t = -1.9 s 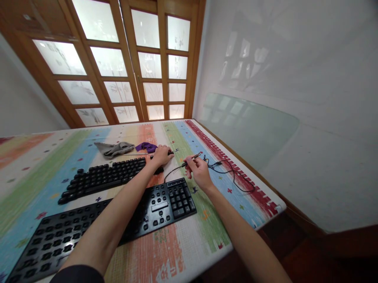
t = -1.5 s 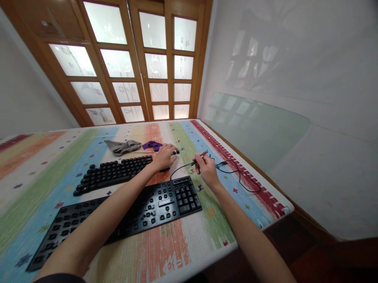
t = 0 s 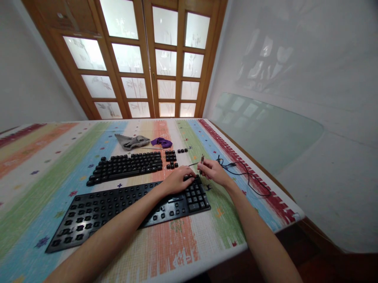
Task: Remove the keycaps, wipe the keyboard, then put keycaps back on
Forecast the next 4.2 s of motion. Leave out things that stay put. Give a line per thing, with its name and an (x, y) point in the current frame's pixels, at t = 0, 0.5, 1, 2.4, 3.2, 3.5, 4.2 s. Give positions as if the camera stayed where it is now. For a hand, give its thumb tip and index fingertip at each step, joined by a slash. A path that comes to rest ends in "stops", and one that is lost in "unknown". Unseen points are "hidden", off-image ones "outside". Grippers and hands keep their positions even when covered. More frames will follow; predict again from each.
wire keycap puller: (201, 164) (208, 160) (209, 158) (216, 153) (215, 152) stops
black keycap: hidden (197, 171) (194, 167) (194, 148) (190, 147) stops
left hand: (193, 179)/(196, 180) (196, 179)/(197, 170) (194, 171)/(195, 169) (193, 151)/(195, 150) (190, 150)/(191, 149) stops
right hand: (198, 164)/(200, 171) (205, 159)/(202, 164) (206, 156)/(202, 161) (215, 150)/(209, 154) (213, 150)/(208, 154) stops

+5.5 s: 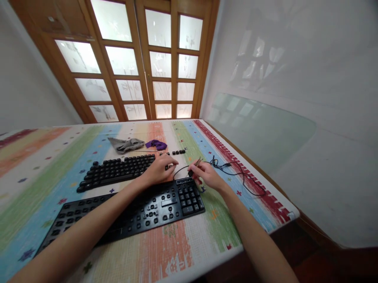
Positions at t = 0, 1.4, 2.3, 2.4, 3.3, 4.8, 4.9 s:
wire keycap puller: (195, 166) (183, 172) (186, 170) (186, 170) (186, 171) (196, 161) (196, 160)
black keycap: hidden hidden (177, 181) (177, 181) (173, 177) (173, 157) (173, 157)
left hand: (175, 166)/(178, 167) (173, 188)/(180, 189) (179, 192)/(181, 179) (180, 191)/(180, 178) (175, 186)/(177, 176) (174, 159)/(176, 158) (174, 159)/(176, 158)
right hand: (191, 166)/(189, 172) (178, 177)/(180, 182) (183, 170)/(181, 174) (183, 171)/(181, 173) (187, 170)/(182, 172) (193, 160)/(191, 161) (194, 160)/(191, 161)

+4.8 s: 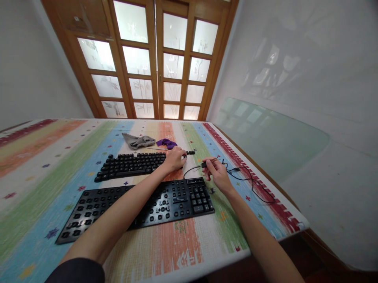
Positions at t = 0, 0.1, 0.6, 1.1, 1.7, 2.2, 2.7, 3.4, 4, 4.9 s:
wire keycap puller: (209, 162) (209, 162) (209, 162) (208, 163) (206, 170) (206, 170) (203, 172) (201, 175) (198, 172) (201, 172)
left hand: (185, 159)/(186, 158) (184, 159)/(186, 159) (182, 157)/(184, 158) (183, 156)/(184, 156) (186, 169)/(188, 171) (188, 184)/(192, 186) (187, 185)/(191, 187) (187, 185)/(191, 187) (188, 185)/(192, 186) (192, 188)/(193, 175)
right hand: (206, 161)/(202, 162) (207, 161)/(203, 162) (207, 162)/(202, 163) (205, 162)/(201, 164) (200, 173)/(201, 178) (201, 170)/(202, 177) (199, 174)/(200, 180) (197, 178)/(197, 182) (196, 173)/(195, 179) (202, 168)/(198, 173)

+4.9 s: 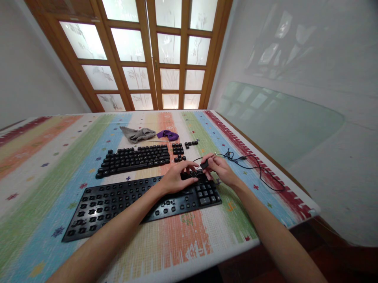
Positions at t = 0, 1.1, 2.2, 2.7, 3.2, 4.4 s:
wire keycap puller: (207, 163) (215, 155) (216, 155) (218, 158) (215, 160) (209, 162)
black keycap: (197, 168) (194, 147) (193, 145) stops
left hand: (198, 180)/(198, 167) (193, 151)/(196, 150) (191, 147)/(193, 149) (192, 153)/(193, 152) (201, 179)/(203, 178) (199, 179)/(203, 179)
right hand: (208, 159)/(203, 164) (215, 152)/(207, 157) (215, 152)/(209, 158) (214, 156)/(211, 163) (210, 161)/(211, 168) (204, 165)/(206, 170)

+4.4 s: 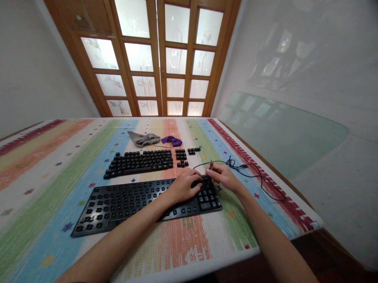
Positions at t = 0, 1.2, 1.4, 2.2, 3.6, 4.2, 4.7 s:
wire keycap puller: (210, 168) (211, 167) (210, 167) (209, 167) (226, 154) stops
black keycap: hidden (198, 176) (197, 175) (194, 174) (197, 159) (198, 152) (197, 151)
left hand: (200, 185)/(204, 184) (198, 181)/(201, 173) (198, 181)/(200, 172) (198, 180)/(199, 171) (199, 164)/(199, 164) (198, 158)/(198, 160) (198, 154)/(198, 155)
right hand: (206, 170)/(207, 176) (212, 165)/(207, 168) (211, 165)/(207, 167) (211, 165)/(207, 167) (231, 152)/(225, 153) stops

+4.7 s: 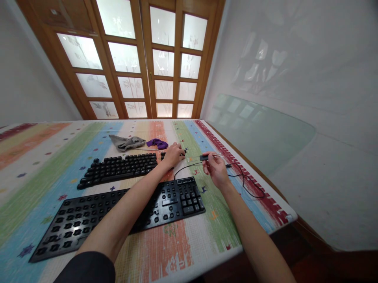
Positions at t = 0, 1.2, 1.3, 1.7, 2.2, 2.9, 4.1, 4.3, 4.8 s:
wire keycap puller: (207, 157) (195, 165) (193, 173) (199, 185) (196, 184) (197, 185) (192, 151) stops
black keycap: hidden hidden hidden hidden hidden (193, 188) (188, 157) stops
left hand: (184, 157)/(184, 158) (189, 204)/(188, 190) (189, 209)/(187, 189) stops
right hand: (209, 154)/(204, 156) (188, 166)/(195, 173) (186, 176)/(194, 181) (192, 188)/(201, 196) (195, 189)/(203, 199) (193, 190)/(200, 195) (189, 156)/(191, 162) (189, 155)/(191, 161) (189, 154)/(191, 159)

